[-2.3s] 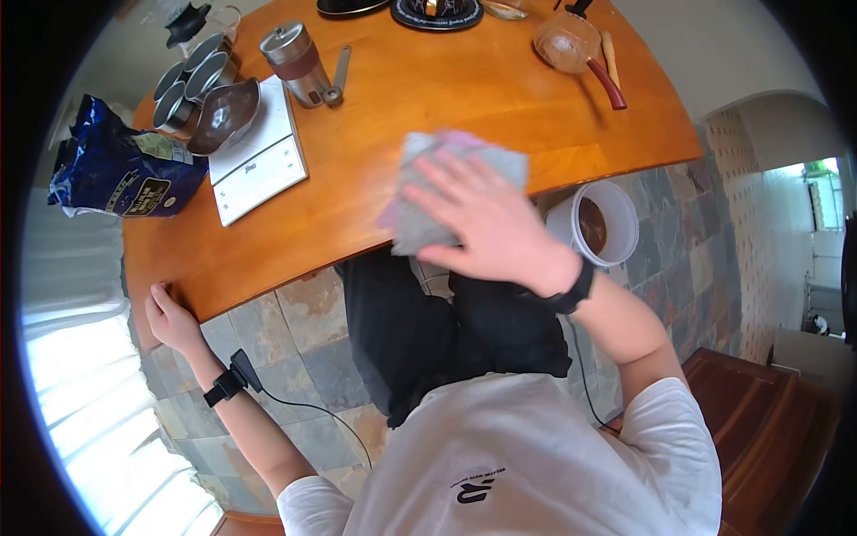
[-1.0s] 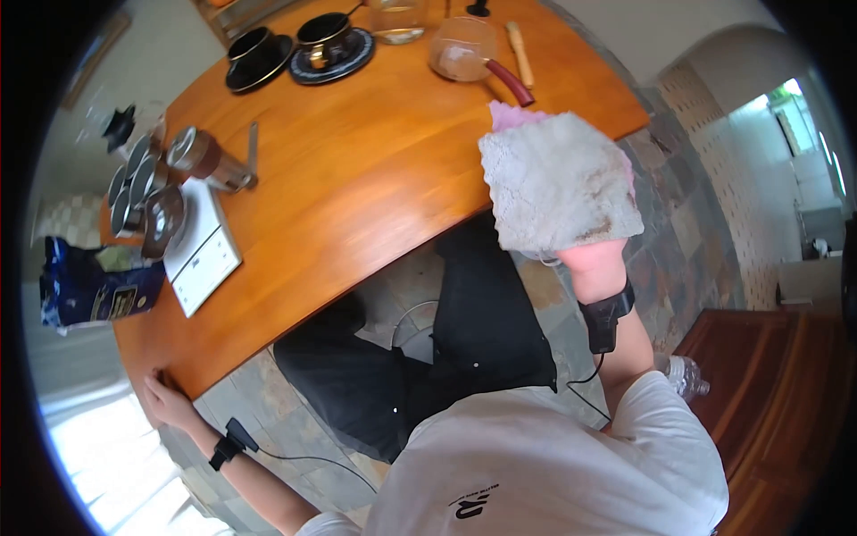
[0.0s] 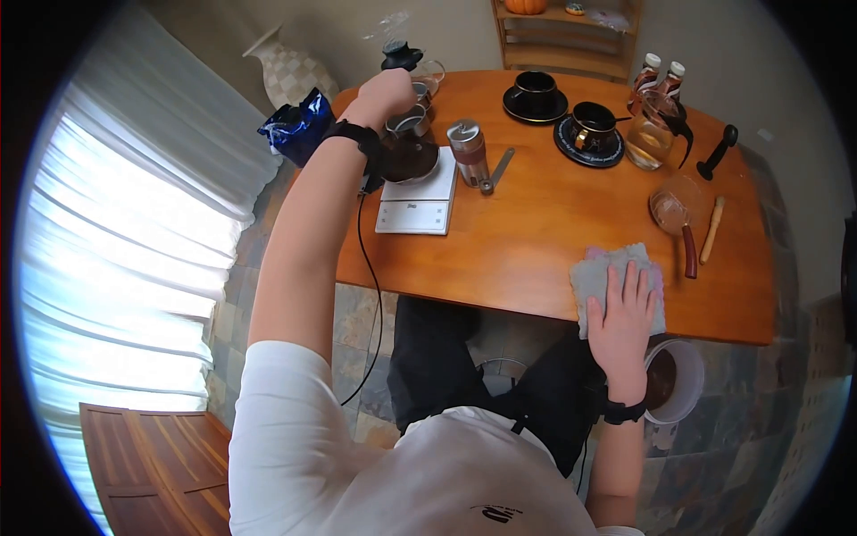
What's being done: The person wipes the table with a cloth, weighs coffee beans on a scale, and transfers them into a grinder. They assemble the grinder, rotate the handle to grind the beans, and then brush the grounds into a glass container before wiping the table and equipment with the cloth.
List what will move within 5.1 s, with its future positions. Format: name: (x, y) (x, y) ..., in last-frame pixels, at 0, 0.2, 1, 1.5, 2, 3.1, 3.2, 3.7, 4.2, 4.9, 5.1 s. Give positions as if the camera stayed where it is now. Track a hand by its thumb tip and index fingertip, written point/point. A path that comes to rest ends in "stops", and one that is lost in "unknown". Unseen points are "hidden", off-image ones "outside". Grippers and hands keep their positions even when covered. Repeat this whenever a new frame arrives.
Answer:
grey and pink cloth: (616, 284) (618, 284) (613, 282) (615, 281) (617, 281) (617, 284) (619, 287) (626, 290) (629, 287) (622, 313) (655, 325)
steel cup with brown sleeve: (408, 123) (408, 123) (408, 123) (408, 123) (410, 123) (401, 75) (405, 54) (602, 210) (600, 183) (621, 217) (622, 242)
steel cup with brown sleeve: (374, 126) (374, 126) (374, 126) (374, 126) (379, 136) (362, 91) (362, 69) (569, 149) (551, 140) (556, 153) (556, 153)
left hand: (408, 96)/(404, 91) (403, 95)/(402, 89) (403, 180)/(405, 180) (416, 170)/(418, 158) (400, 118)/(397, 123) (379, 72)/(376, 69) (379, 51)/(382, 49) (580, 191)/(583, 188) (583, 173)/(579, 172) (611, 225)/(612, 222) (604, 253)/(608, 247)
right hand: (597, 301)/(617, 269) (595, 300)/(617, 267) (593, 296)/(613, 263) (595, 296)/(616, 264) (596, 298)/(617, 265) (596, 299)/(618, 266) (596, 300)/(619, 267) (596, 302)/(621, 269) (597, 302)/(625, 270) (606, 343)/(616, 304) (657, 352)/(663, 315)

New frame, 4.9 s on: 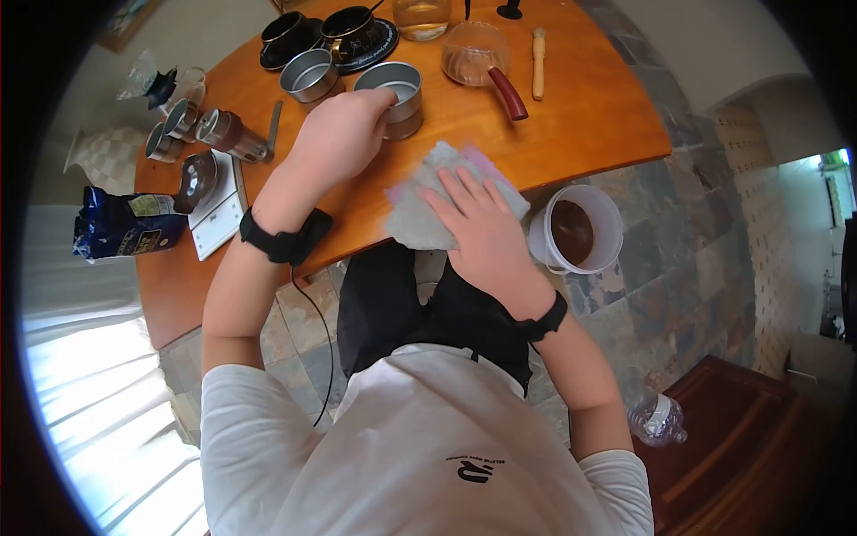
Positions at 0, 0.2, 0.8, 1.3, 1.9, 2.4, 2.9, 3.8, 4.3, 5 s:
grey and pink cloth: (453, 196) (494, 190) (477, 139) (359, 134) (314, 118) (318, 137) (330, 129) (316, 151) (315, 139) (325, 134)
steel cup with brown sleeve: (392, 99) (403, 125) (408, 123) (335, 151) (302, 145) (304, 138) (301, 131) (309, 150) (305, 142) (309, 138)
left hand: (379, 114)/(381, 111) (383, 148)/(385, 139) (405, 159)/(396, 102) (334, 163)/(333, 109) (280, 113)/(315, 122) (286, 122)/(314, 144) (307, 148)/(283, 105) (283, 126)/(315, 136) (293, 139)/(296, 128) (290, 131)/(316, 136)
right hand: (454, 236)/(437, 190) (514, 219)/(500, 175) (523, 133)/(503, 88) (360, 145)/(348, 142) (287, 145)/(284, 146) (291, 185)/(282, 163) (313, 117)/(293, 112) (300, 196)/(282, 158) (301, 167)/(292, 149) (304, 150)/(297, 135)

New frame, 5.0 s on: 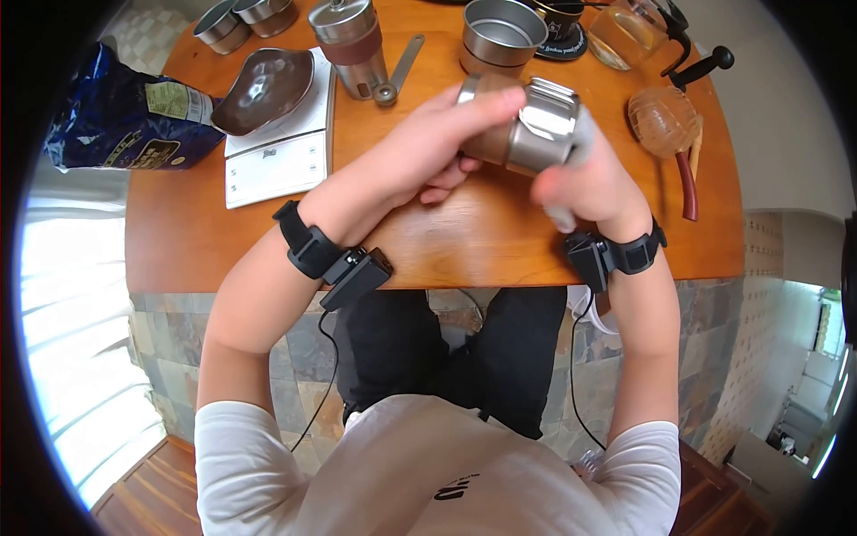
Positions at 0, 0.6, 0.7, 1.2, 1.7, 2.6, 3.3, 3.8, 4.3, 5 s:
grey and pink cloth: (578, 150) (585, 160) (556, 161) (610, 165) (589, 153) (624, 127) (555, 64) (573, 100) (628, 180) (613, 227)
steel cup with brown sleeve: (520, 125) (519, 122) (508, 136) (560, 116) (527, 125) (601, 113) hidden hidden (612, 105) (612, 105)
steel cup with brown sleeve: (501, 38) (501, 38) (501, 38) (501, 38) (501, 38) (509, 40) (528, 113) (521, 106) (565, 157) (556, 169)
left hand: (520, 104)/(508, 120) (528, 130)/(508, 90) (517, 95)/(508, 143) (538, 148)/(505, 92) (533, 175)/(512, 68) (513, 62)/(525, 5) (509, 162)/(499, 54) (509, 100)/(500, 64) (531, 175)/(551, 98) (547, 191)/(549, 105)
right hand: (552, 156)/(505, 111) (576, 128)/(506, 108) (495, 208)/(474, 153) (618, 138)/(558, 107) (570, 88)/(529, 92) (633, 160)/(633, 155) (588, 100)/(573, 64) (576, 64)/(527, 62) (532, 175)/(507, 157) (640, 132)/(525, 119)

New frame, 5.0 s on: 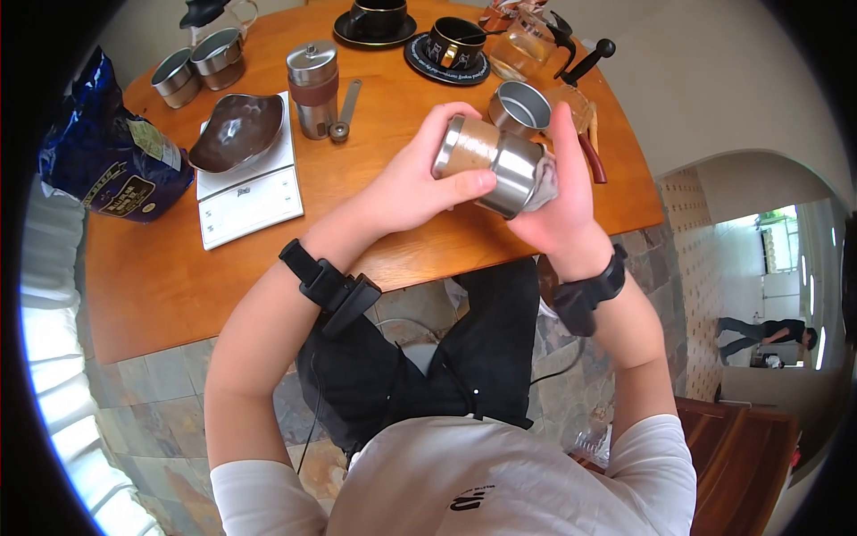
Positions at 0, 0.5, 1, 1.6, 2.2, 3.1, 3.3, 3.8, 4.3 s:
grey and pink cloth: (542, 182) (536, 175) (527, 183) (539, 167) (530, 175) (558, 163) (575, 176) (567, 198) (555, 179)
steel cup with brown sleeve: (487, 166) (477, 162) (480, 172) (485, 159) (479, 163) (474, 180) (438, 120) (451, 98) (489, 102)
left hand: (492, 169)/(478, 116) (478, 153)/(472, 133) (474, 138)/(470, 141) (484, 162)/(472, 120) (478, 162)/(472, 125) (474, 228)/(477, 138) (460, 169)/(422, 89) (488, 134)/(436, 88) (521, 137)/(517, 64)
right hand: (545, 116)/(467, 126) (549, 117)/(473, 124) (499, 139)/(459, 145) (524, 113)/(476, 117) (493, 131)/(470, 129) (528, 182)/(520, 157) (586, 165)/(570, 153) (570, 189)/(560, 180) (549, 187)/(542, 162)

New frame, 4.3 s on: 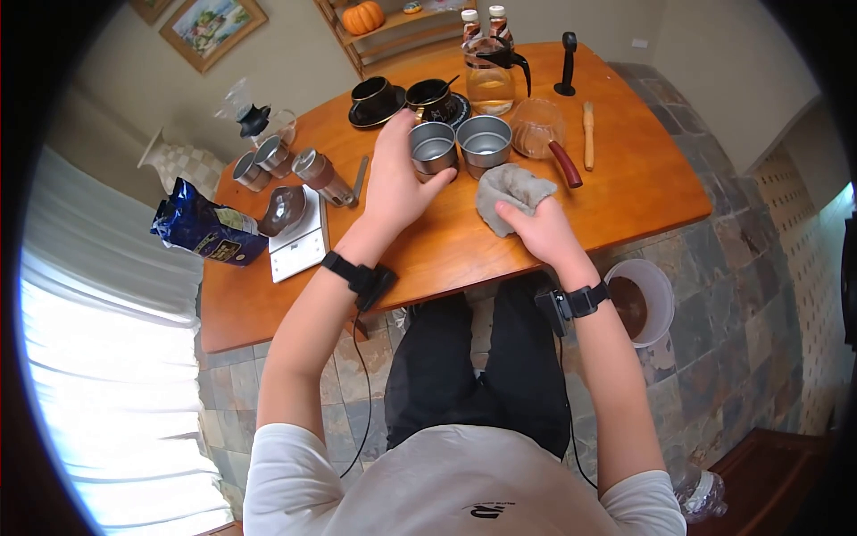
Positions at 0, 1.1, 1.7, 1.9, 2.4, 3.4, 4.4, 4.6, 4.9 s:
grey and pink cloth: (512, 196) (509, 192) (509, 196) (511, 199) (512, 200) (516, 197) (468, 170) (452, 228) (478, 252)
steel cup with brown sleeve: (274, 157) (274, 157) (276, 163) (264, 150) (289, 69) (418, 185) (451, 216) (438, 238) (435, 244)
steel cup with brown sleeve: (252, 172) (252, 172) (247, 174) (246, 175) (254, 114) (366, 168) (371, 182) stops
left hand: (452, 171)/(413, 118) (259, 142)/(256, 140) (260, 164)/(258, 166) (251, 154)/(249, 156) (251, 94)/(261, 92) (419, 203)/(412, 180) (460, 249)/(424, 193) (459, 265)/(435, 201) (430, 248)/(416, 211)
right hand: (501, 206)/(498, 183) (506, 203)/(502, 186) (511, 207)/(506, 189) (513, 206)/(509, 191) (512, 205)/(505, 190) (516, 198)/(510, 183) (490, 206)/(470, 178) (462, 251)/(441, 233) (455, 214)/(437, 226)

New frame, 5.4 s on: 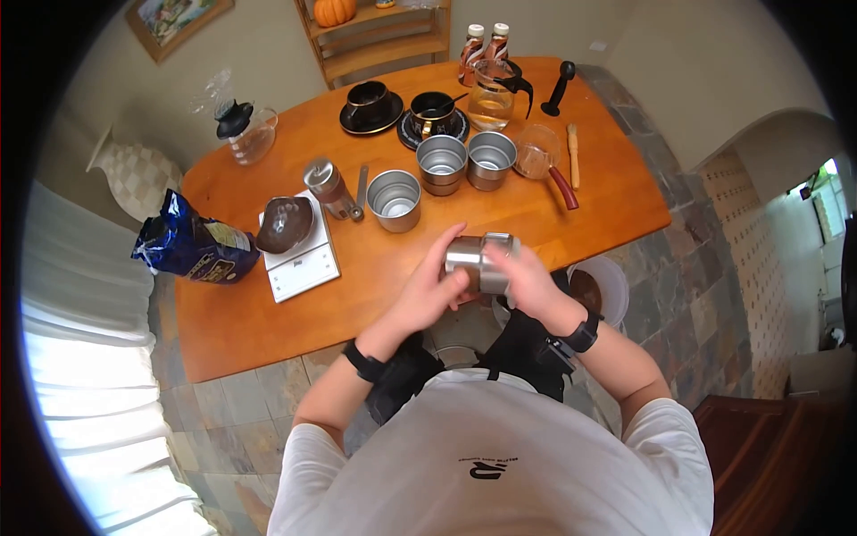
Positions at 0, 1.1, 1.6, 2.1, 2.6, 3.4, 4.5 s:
grey and pink cloth: (514, 261) (534, 286) (519, 302) (502, 311) (500, 325) (498, 345) (583, 242)
steel cup with brown sleeve: (479, 264) (489, 279) (477, 285) (475, 274) (490, 277) (480, 320) (510, 230)
left hand: (465, 264)/(466, 242) (481, 310)/(471, 242) (483, 286)/(466, 241) (470, 271)/(466, 249) (478, 271)/(482, 253) (482, 297)/(487, 289) (526, 259)/(495, 202)
right hand: (480, 275)/(461, 272) (527, 266)/(472, 254) (487, 277)/(458, 264) (471, 302)/(455, 283) (474, 322)/(463, 297) (466, 370)/(453, 333) (569, 250)/(562, 243)

